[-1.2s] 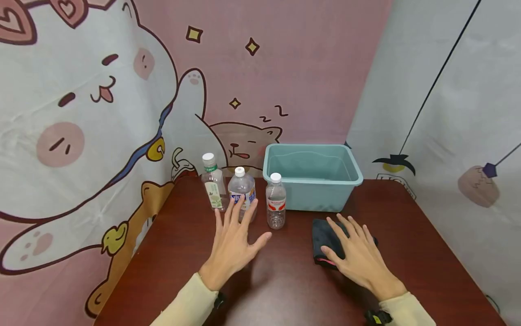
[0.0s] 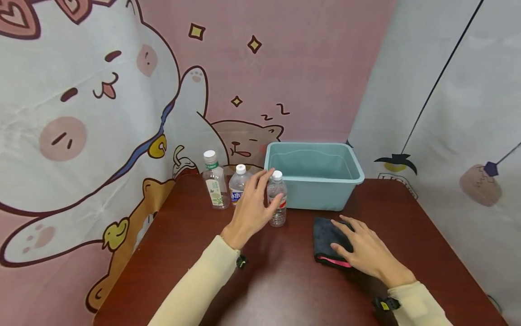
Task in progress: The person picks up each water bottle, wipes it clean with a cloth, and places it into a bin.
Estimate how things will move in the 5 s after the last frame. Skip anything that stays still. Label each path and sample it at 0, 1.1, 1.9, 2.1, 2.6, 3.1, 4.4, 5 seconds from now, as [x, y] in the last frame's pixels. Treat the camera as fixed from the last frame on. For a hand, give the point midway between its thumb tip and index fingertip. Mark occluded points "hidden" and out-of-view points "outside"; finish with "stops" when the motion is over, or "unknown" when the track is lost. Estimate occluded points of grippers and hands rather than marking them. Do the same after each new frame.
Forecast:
clear water bottle with red label: [278, 199] [277, 199] [277, 200] [276, 200] [275, 203] [272, 209] [274, 212] [275, 214]
dark gray and pink cloth: [332, 241] [336, 242] [340, 243] [340, 245] [336, 248] [331, 246] [317, 227] [303, 215]
left hand: [284, 181] [286, 176] [285, 176] [285, 177] [284, 179] [282, 185] [282, 187] [282, 193]
right hand: [338, 233] [347, 231] [359, 228] [362, 232] [348, 239] [334, 248] [324, 217] [308, 206]

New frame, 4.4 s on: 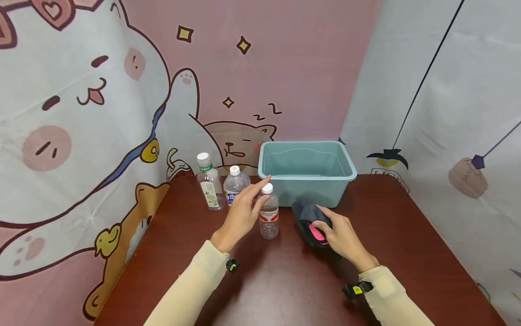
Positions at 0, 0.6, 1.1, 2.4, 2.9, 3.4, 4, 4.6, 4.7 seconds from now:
dark gray and pink cloth: [313, 225] [298, 214] [292, 209] [292, 226] [292, 233] [293, 237] [292, 233] [292, 216] [293, 213]
right hand: [319, 215] [303, 204] [294, 197] [289, 217] [290, 226] [291, 229] [291, 221] [290, 202] [289, 199]

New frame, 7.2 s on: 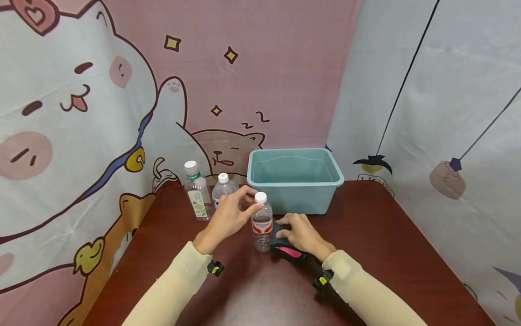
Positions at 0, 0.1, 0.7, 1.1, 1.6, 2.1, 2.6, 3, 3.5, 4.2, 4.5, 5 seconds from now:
dark gray and pink cloth: [286, 243] [286, 241] [284, 228] [282, 222] [280, 219] [280, 221] [283, 231] [285, 240] [285, 248] [285, 244] [285, 238] [284, 229]
right hand: [281, 229] [280, 228] [280, 212] [278, 205] [276, 202] [276, 207] [280, 216] [281, 225] [282, 238] [281, 232] [280, 224] [279, 215]

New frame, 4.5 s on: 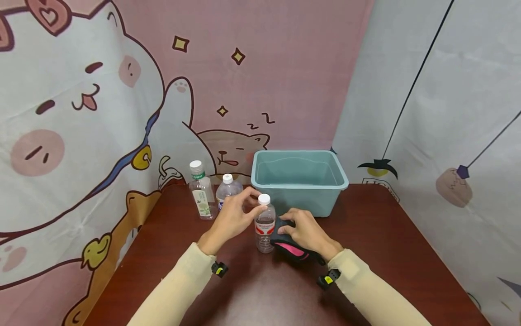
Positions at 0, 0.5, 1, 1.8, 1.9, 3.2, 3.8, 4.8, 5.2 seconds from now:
dark gray and pink cloth: [287, 240] [287, 231] [283, 222] [293, 221] [294, 221] [295, 222] [289, 219] [289, 231] [289, 242]
right hand: [283, 226] [282, 217] [278, 206] [291, 207] [292, 207] [293, 206] [287, 203] [286, 216] [285, 228]

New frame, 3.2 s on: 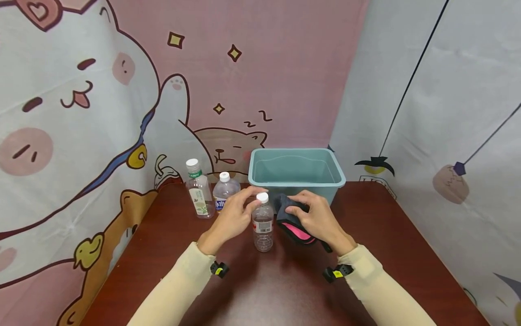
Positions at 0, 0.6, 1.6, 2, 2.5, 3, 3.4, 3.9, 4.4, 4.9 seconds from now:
dark gray and pink cloth: [293, 220] [286, 217] [286, 229] [287, 240] [286, 248] [287, 246] [287, 235] [285, 223] [283, 221] [284, 226]
right hand: [291, 204] [285, 201] [284, 215] [283, 226] [282, 238] [282, 235] [282, 222] [282, 208] [278, 205] [281, 211]

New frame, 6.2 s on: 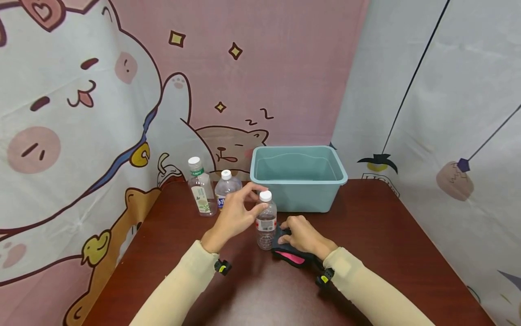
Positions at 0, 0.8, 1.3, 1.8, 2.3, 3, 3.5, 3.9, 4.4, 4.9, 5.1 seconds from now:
dark gray and pink cloth: [288, 247] [288, 235] [287, 224] [283, 218] [283, 220] [287, 235] [288, 244] [288, 246] [288, 241] [286, 226] [285, 219]
right hand: [284, 235] [284, 221] [284, 209] [278, 202] [280, 205] [284, 221] [284, 233] [284, 234] [284, 227] [283, 210] [281, 203]

